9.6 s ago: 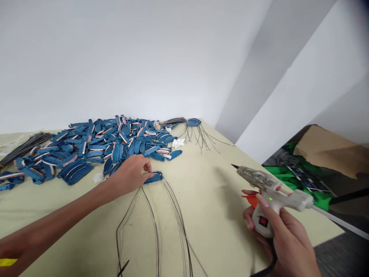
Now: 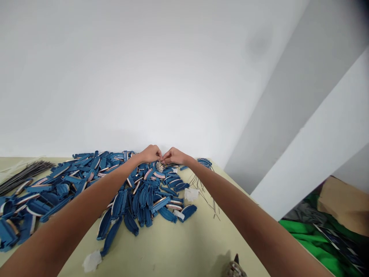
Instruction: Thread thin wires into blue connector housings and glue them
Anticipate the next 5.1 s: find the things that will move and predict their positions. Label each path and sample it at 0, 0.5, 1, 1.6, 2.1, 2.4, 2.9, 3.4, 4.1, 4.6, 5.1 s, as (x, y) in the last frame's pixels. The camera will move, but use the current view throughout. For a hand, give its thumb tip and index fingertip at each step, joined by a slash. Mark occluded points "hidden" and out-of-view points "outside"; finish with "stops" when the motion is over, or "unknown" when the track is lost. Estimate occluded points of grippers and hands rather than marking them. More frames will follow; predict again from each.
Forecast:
bundle of gray wires with white tips: (164, 165) (164, 165) (164, 164) (164, 165) (165, 166) (165, 167) (164, 166) (165, 165) (166, 165) (177, 155) (173, 154)
left hand: (164, 159)/(162, 157) (164, 155)/(163, 153) (163, 158)/(162, 155) (165, 160)/(164, 156) (164, 162)/(163, 158) (167, 161)/(167, 157) (166, 160)/(165, 157) (169, 155)/(168, 154) (166, 154)/(166, 153) (176, 144)/(175, 138) (173, 130)/(172, 128)
right hand: (160, 160)/(160, 160) (159, 159)/(159, 160) (160, 155)/(160, 156) (160, 156)/(159, 157) (160, 157)/(160, 158) (161, 156)/(161, 157) (162, 156)/(161, 157) (163, 155)/(163, 157) (163, 154)/(163, 155) (172, 133)/(172, 133) (177, 125)/(176, 126)

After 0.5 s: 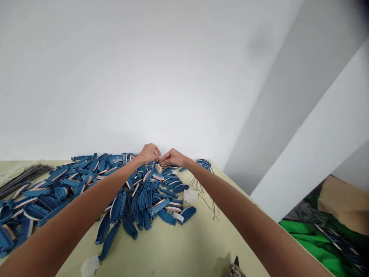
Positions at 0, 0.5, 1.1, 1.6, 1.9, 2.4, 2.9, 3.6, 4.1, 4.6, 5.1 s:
bundle of gray wires with white tips: (163, 167) (164, 166) (163, 167) (164, 168) (164, 168) (164, 167) (165, 167) (165, 167) (176, 156) (172, 155) (172, 159)
left hand: (163, 156)/(162, 154) (163, 160)/(161, 157) (164, 161)/(163, 158) (164, 163)/(163, 159) (166, 163)/(166, 158) (166, 162)/(165, 159) (168, 157)/(167, 156) (165, 156)/(165, 155) (175, 145)/(174, 140) (172, 132)/(171, 129) (167, 126)/(169, 124)
right hand: (159, 161)/(158, 161) (159, 156)/(159, 157) (159, 158)/(159, 159) (160, 158)/(159, 160) (160, 158)/(160, 159) (161, 158)/(161, 159) (163, 157)/(162, 158) (162, 156)/(162, 157) (171, 134)/(171, 135) (175, 126)/(174, 128) (176, 126)/(174, 127)

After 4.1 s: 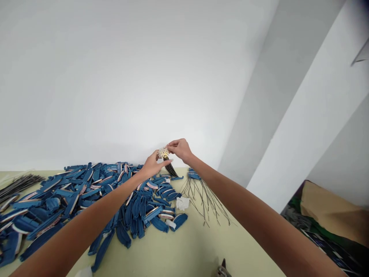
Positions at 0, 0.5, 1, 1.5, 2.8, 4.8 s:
bundle of gray wires with white tips: (169, 165) (165, 164) (165, 168) (163, 169) (161, 172) (153, 151)
left hand: (168, 154)/(167, 150) (164, 143)/(164, 140) (161, 137)/(163, 135) (159, 135)/(161, 134) unknown
right hand: (165, 144)/(165, 144) (168, 137)/(167, 139) (168, 138)/(167, 138) (167, 138)/(166, 139) (165, 138)/(164, 139) unknown

